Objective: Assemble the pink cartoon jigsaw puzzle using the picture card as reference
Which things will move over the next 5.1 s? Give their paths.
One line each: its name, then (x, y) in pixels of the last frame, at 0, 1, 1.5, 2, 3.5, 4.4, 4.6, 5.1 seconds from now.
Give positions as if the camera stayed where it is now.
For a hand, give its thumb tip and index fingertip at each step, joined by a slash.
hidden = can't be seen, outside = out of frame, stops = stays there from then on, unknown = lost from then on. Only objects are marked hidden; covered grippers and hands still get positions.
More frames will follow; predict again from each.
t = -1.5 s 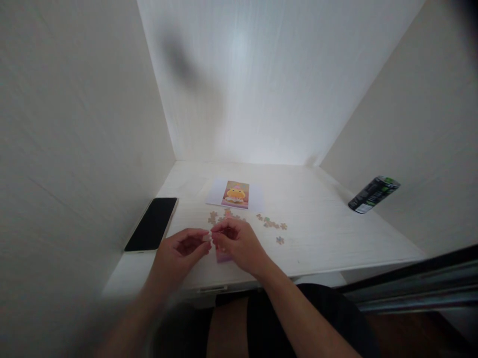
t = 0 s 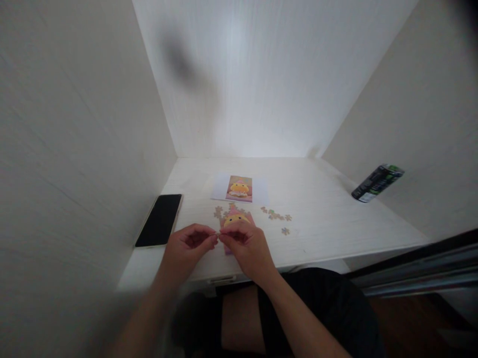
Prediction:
small beige jigsaw section: (217, 235) (215, 226) (210, 228) (206, 228) (211, 225) (214, 222) (224, 214) (235, 208)
beige jigsaw piece: (288, 218) (287, 218) (284, 212) (212, 228) (215, 224) hidden hidden hidden
left hand: (219, 239)/(215, 236) (213, 229)/(208, 225) (209, 229)/(202, 225) (206, 230)/(201, 225) (208, 230)/(205, 224) (212, 225)/(208, 219) (225, 211)/(223, 207) (236, 207)/(233, 204)
right hand: (221, 237)/(220, 234) (289, 215)/(288, 213) (287, 215)/(285, 212) (211, 234)/(210, 225) (212, 226)/(211, 230) (231, 242)/(228, 232) (241, 245)/(235, 234) (249, 244)/(243, 231)

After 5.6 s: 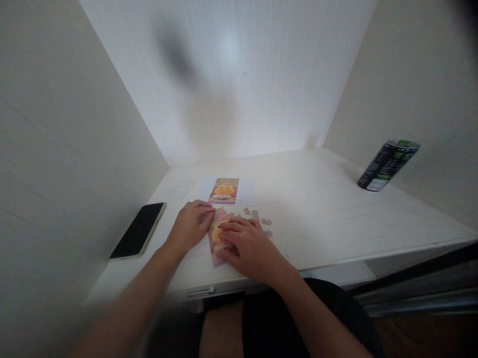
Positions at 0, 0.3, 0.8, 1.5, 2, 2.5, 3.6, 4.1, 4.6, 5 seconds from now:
tan jigsaw edge piece: hidden hidden hidden hidden (198, 211) (198, 209) (210, 214) stops
left hand: (215, 214)/(217, 213) (218, 221)/(224, 216) (216, 226)/(223, 214) (214, 233)/(221, 218) (190, 216)/(192, 203) (197, 216)/(197, 204) (207, 217)/(210, 219) (208, 220)/(213, 220) (210, 225)/(214, 224) (208, 227)/(214, 224)
right hand: (219, 252)/(217, 239) (219, 252)/(216, 238) (226, 216)/(226, 218) (227, 216)/(227, 220) (224, 214)/(225, 218) (217, 217)/(217, 217) (224, 216)/(221, 217) stops

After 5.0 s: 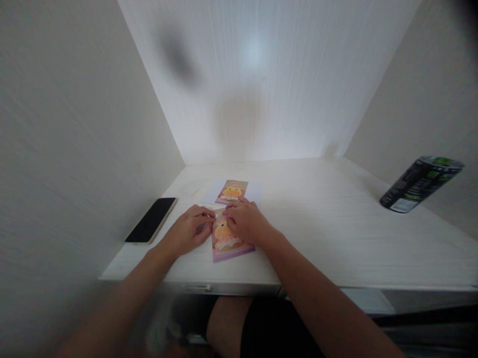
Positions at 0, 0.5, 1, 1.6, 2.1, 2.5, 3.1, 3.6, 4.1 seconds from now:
small tan jigsaw piece: hidden hidden hidden (260, 210) (245, 212) (243, 210) (219, 209) (217, 212) hidden
left hand: (212, 226)/(219, 224) (189, 214)/(193, 205) (201, 215)/(204, 211) (201, 216)/(201, 215) (207, 214)/(210, 211) (209, 215)/(212, 212) (213, 223)/(217, 219) (214, 218)/(217, 216) (213, 221)/(214, 219)
right hand: (228, 218)/(226, 219) (227, 218)/(226, 219) (236, 204)/(229, 200) (263, 211)/(259, 211) (256, 217)/(247, 215) (256, 217)/(246, 213) (222, 214)/(219, 204) (227, 229)/(231, 227) (228, 229)/(232, 225)

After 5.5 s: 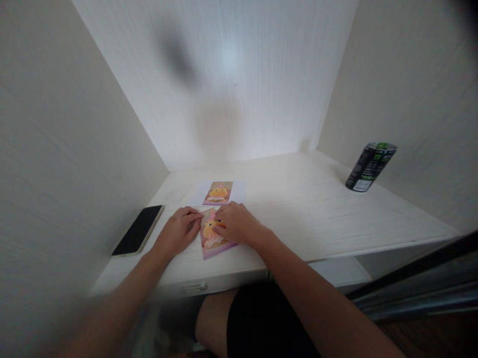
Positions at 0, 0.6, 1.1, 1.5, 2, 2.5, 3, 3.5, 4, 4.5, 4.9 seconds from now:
beige jigsaw piece with blue patch: (255, 233) (255, 233) (255, 233) (255, 233) (257, 229) (255, 219) (254, 209) (253, 209) (254, 209) (253, 208) (252, 203)
beige jigsaw piece: hidden hidden hidden (247, 216) (247, 216) (250, 211) (252, 206) (252, 208) (252, 208) (252, 207) hidden
left hand: (200, 221)/(205, 218) (198, 222)/(203, 219) (188, 220)/(188, 213) (201, 219)/(204, 215) (245, 223)/(252, 226) (248, 223)/(252, 230) (252, 204)/(253, 205) (253, 204)/(251, 205) (253, 206)/(251, 207) (253, 212)/(251, 208) (252, 208)/(253, 205)
right hand: (216, 226)/(220, 223) (218, 220)/(219, 216) (254, 219)/(250, 213) (260, 217)/(256, 217) (259, 231)/(258, 229) (264, 233)/(257, 232) (254, 216)/(257, 210) (251, 217)/(257, 211) (250, 213)/(259, 211) (250, 215)/(259, 211) (249, 210)/(253, 205)

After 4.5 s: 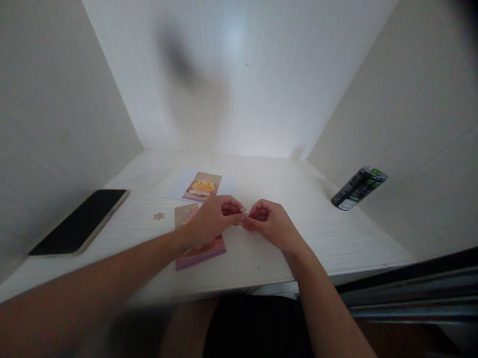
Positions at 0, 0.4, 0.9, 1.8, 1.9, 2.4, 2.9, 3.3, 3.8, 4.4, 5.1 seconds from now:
partly assembled pink jigsaw puzzle: (200, 248) (200, 248) (200, 248) (200, 248) (200, 248) (200, 248) (194, 237) (200, 254) (202, 249) stops
beige jigsaw piece with blue patch: (246, 214) (246, 208) (243, 211) (236, 206) (236, 203) (242, 203) (237, 210) (225, 214) (217, 214) (219, 213) (225, 201)
left hand: (245, 219)/(244, 213) (245, 214)/(246, 211) (243, 220)/(244, 210) (235, 211)/(238, 205) (235, 208)/(237, 202) (206, 194)/(204, 194) (193, 226)/(186, 211) (203, 243)/(203, 222) (205, 242)/(202, 220) (204, 241)/(202, 218) (226, 203)/(225, 199)
right hand: (242, 222)/(252, 218) (241, 216)/(246, 210) (245, 218)/(245, 210) (234, 211)/(238, 206) (233, 209)/(238, 206) (241, 204)/(246, 202) (236, 211)/(241, 209) (226, 215)/(228, 213) (222, 215)/(222, 216) (222, 213)/(223, 213) (226, 202)/(231, 198)

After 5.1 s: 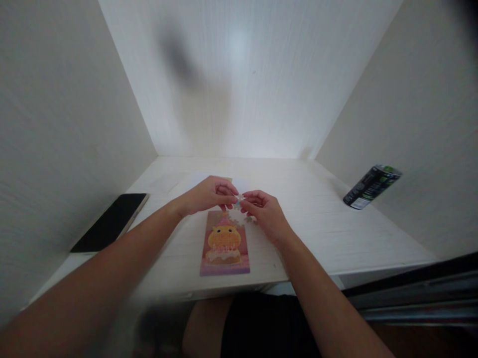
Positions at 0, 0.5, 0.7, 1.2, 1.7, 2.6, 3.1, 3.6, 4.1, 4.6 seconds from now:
beige jigsaw piece with blue patch: (238, 201) (240, 200) (240, 201) (239, 207) (237, 205) (238, 205) (229, 215) (231, 214) (229, 216) hidden
left hand: (240, 202)/(238, 200) (241, 208)/(240, 200) (242, 207)/(240, 200) (240, 212)/(237, 204) (239, 207)/(236, 197) (216, 218)/(209, 211) (220, 232)/(218, 216) (219, 231)/(217, 215) (220, 230)/(223, 213) (220, 230)/(223, 213)
right hand: (240, 202)/(244, 198) (240, 205)/(240, 197) (240, 207)/(239, 196) (239, 209)/(241, 209) (238, 207)/(240, 204) (240, 204)/(243, 204) (236, 213)/(233, 212) (239, 213)/(234, 212) (240, 216)/(227, 218) (235, 224)/(227, 222)

